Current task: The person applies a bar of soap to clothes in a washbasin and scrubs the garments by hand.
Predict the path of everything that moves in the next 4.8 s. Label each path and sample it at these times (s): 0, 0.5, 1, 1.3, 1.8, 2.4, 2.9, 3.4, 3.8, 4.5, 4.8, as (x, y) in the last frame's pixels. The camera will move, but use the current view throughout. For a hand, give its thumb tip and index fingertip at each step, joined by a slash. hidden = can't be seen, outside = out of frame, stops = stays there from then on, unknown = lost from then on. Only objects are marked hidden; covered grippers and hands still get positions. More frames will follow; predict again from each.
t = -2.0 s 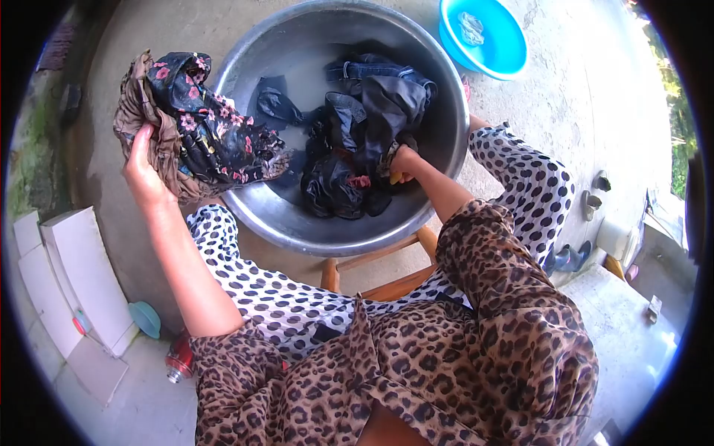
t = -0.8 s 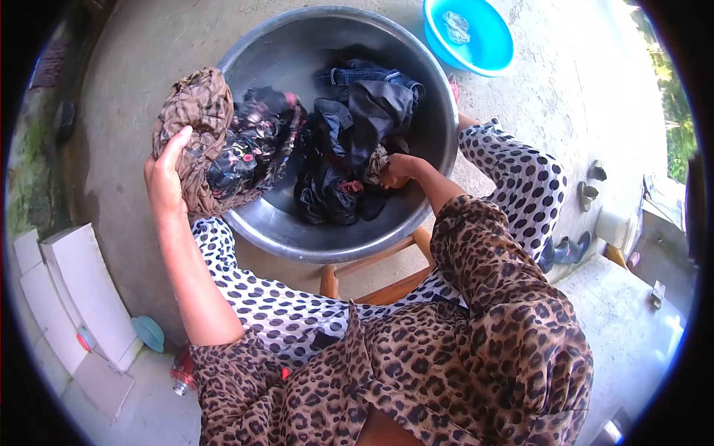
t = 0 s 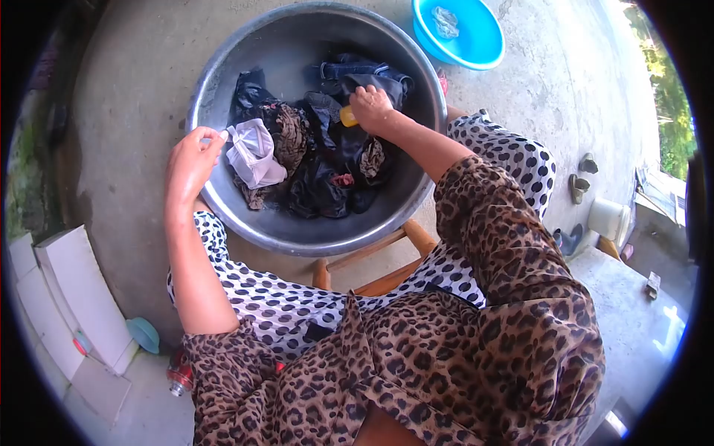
yellow soap bar: (348, 116) (338, 134) (334, 201) (295, 237) (291, 182) (337, 176) (343, 159) (339, 72) (424, 33) (417, 11) (395, 24)
brown leaf-patterned garment: (373, 159) (373, 159) (373, 159) (373, 159) (373, 159) (346, 134) (350, 134) (316, 166) (299, 139) (314, 120) (350, 160)
pale lilac underwear: (254, 154) (249, 154) (244, 154) (256, 149) (262, 136) (259, 126) (244, 131) (240, 152) stops
dark grey garment: (363, 98) (361, 107) (340, 162) (340, 186) (319, 209) (314, 202) stops
left hand: (222, 136)/(215, 140) (229, 137)/(221, 140) (232, 135)/(223, 139) (238, 137)/(230, 137) (248, 141)/(239, 141) (253, 139)/(243, 137) (240, 134)/(231, 133) (284, 153)/(274, 131) (257, 120)/(262, 109) (227, 137)/(231, 112) (307, 163)/(298, 151)
right hand: (361, 114)/(358, 101) (354, 132)/(350, 118) (353, 213)/(354, 214) (313, 255)/(308, 251) (302, 196)/(307, 191) (351, 186)/(356, 192) (355, 166)/(355, 154) (336, 114)/(345, 105) (381, 60)/(395, 55) (378, 38)/(390, 32) (354, 60)/(368, 48)

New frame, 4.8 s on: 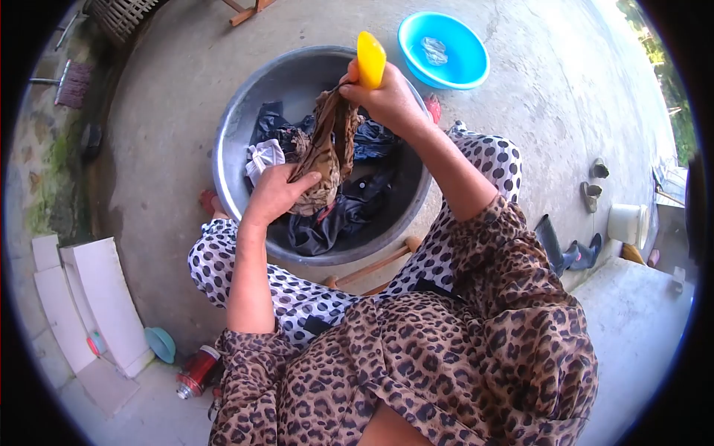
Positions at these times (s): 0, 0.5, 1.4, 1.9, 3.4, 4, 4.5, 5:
yellow soap bar: (370, 59) (335, 119) (428, 38) (384, 58) (396, 58) (367, 78) (327, 122) (381, 67)
brown leaf-patterned garment: (327, 151) (309, 158) (313, 131) (339, 123) (344, 142) (472, 141) (493, 170) (453, 149)
left hand: (315, 178)/(309, 169) (258, 144)/(292, 126) (219, 154)/(205, 151) (333, 134)/(323, 129) (316, 147)/(290, 130) (318, 136)/(319, 139) (318, 146)/(320, 156) (276, 177)/(265, 178)
right hand: (343, 92)/(353, 81) (332, 145)/(335, 143) (390, 53)/(399, 42) (351, 82)/(355, 69) (371, 74)/(376, 68) (342, 112)/(348, 102) (326, 153)/(340, 125) (392, 91)/(400, 74)

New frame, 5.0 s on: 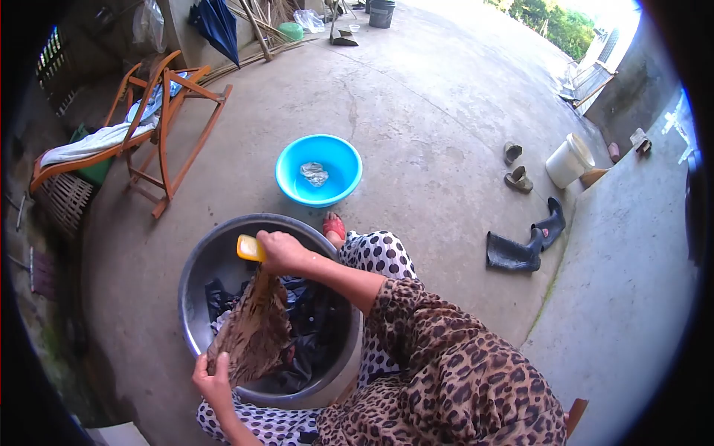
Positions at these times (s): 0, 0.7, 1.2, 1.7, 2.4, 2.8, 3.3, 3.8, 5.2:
yellow soap bar: (251, 248) (246, 238) (256, 204) (255, 313) (267, 351) (273, 368) (281, 355) (289, 342) hidden
brown leaf-patterned garment: (255, 331) (237, 317) (234, 331) (289, 346) (291, 330) (293, 329) (287, 327) (281, 352) (285, 339)
left hand: (221, 355)/(216, 357) (197, 344)/(196, 340) (194, 353)/(204, 337) (260, 372)/(267, 370) (267, 370)/(274, 370) (258, 375)/(265, 373) (255, 368)/(260, 367) (247, 367)/(252, 365) (262, 366)/(263, 373)
right hand: (267, 261)/(267, 244) (257, 261)/(256, 248) (240, 216)/(246, 217) (251, 326)/(259, 305) (273, 375)/(262, 371) (275, 368)/(266, 361) (267, 369)/(261, 367) (283, 337)/(281, 334) (270, 359)/(273, 354)

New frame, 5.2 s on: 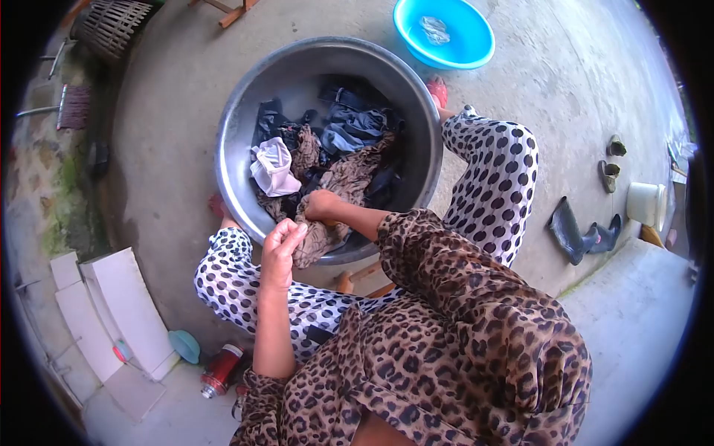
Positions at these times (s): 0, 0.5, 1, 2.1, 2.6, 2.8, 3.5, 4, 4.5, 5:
yellow soap bar: hidden (304, 215) (311, 212) hidden (258, 258) (303, 165) (358, 171) (388, 132) (391, 159) (385, 207)
brown leaf-patterned garment: (338, 195) (301, 196) (263, 203) (294, 237) (294, 206) (286, 237) (283, 227) (303, 200) (307, 179) (283, 204)
left hand: (302, 227)/(299, 236) (244, 204)/(237, 186) (213, 191)/(196, 159) (273, 182)/(293, 176) (272, 177)/(295, 169) (272, 175)/(296, 166) (257, 180)/(290, 165) (292, 188)/(311, 182) (260, 186)/(262, 174) (242, 186)/(244, 178)
right hand: (306, 211)/(310, 205) (263, 201)/(257, 196) (245, 199)/(240, 179) (293, 152)/(295, 141) (264, 257)/(254, 246) (291, 167)/(299, 158) (305, 149)/(317, 144) (370, 85)/(378, 92) (358, 113)/(362, 118) (324, 213)/(325, 206)

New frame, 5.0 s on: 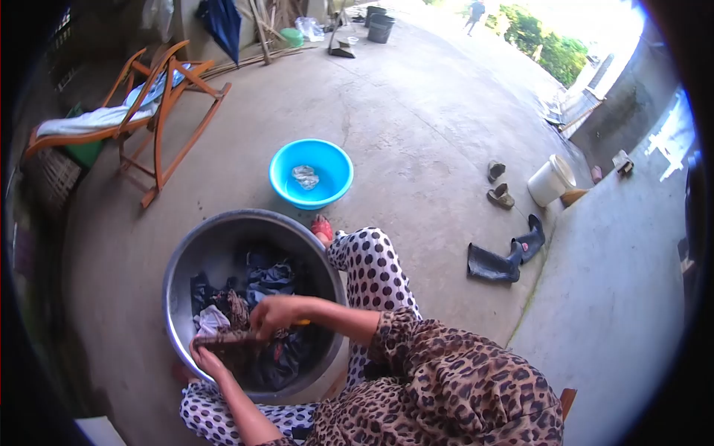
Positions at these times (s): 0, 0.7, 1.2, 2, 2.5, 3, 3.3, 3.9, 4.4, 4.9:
yellow soap bar: (301, 322) hidden hidden hidden hidden hidden (275, 332) hidden hidden hidden
brown leaf-patterned garment: (234, 348) (253, 338) (265, 334) (280, 365) (251, 342) (259, 337) (251, 327) (259, 344) (263, 367) (246, 363)
left hand: (198, 344)/(197, 338) (245, 329)/(247, 323) (251, 331)/(256, 324) (292, 345)/(282, 328) (226, 335)/(240, 313) (240, 331)/(265, 320) (217, 331)/(224, 323) (251, 352)/(257, 342) (255, 355)/(255, 344) (244, 341)/(242, 326)
right hand: (262, 339)/(261, 335) (263, 399)/(258, 393) (242, 361)/(238, 349) (246, 321)/(242, 314) (252, 310)/(256, 308) (245, 327)/(237, 327) (238, 327)/(228, 316) (261, 399)/(252, 396) (245, 330)/(241, 319) (247, 310)/(246, 298)

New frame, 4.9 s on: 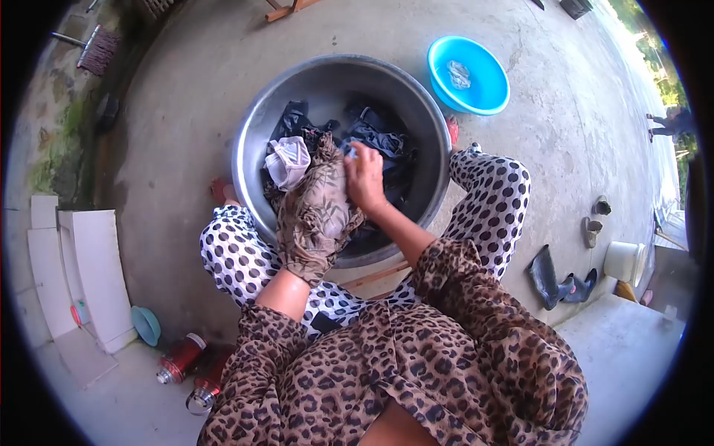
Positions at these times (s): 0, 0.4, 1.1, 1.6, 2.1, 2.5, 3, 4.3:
yellow soap bar: hidden (378, 156) (378, 142) (379, 130) (358, 140) (288, 235) (343, 157) hidden
brown leaf-patterned garment: (316, 215) (314, 211) (335, 228) (339, 204) (338, 205) (318, 196) (323, 196) (313, 201)
left hand: (332, 190)/(338, 173) (322, 188)/(329, 170) (357, 220)/(358, 200) (328, 181)/(350, 179) (326, 179)/(325, 165) (297, 182)/(303, 175) (316, 175)/(340, 164) (286, 181)/(304, 170)
right hand: (350, 159)/(357, 147) (362, 142)/(367, 136) (329, 191)/(330, 189) (355, 136)/(361, 126) (341, 147)/(349, 135) (285, 235)/(284, 215) (332, 161)/(341, 152) (332, 174)/(309, 175)

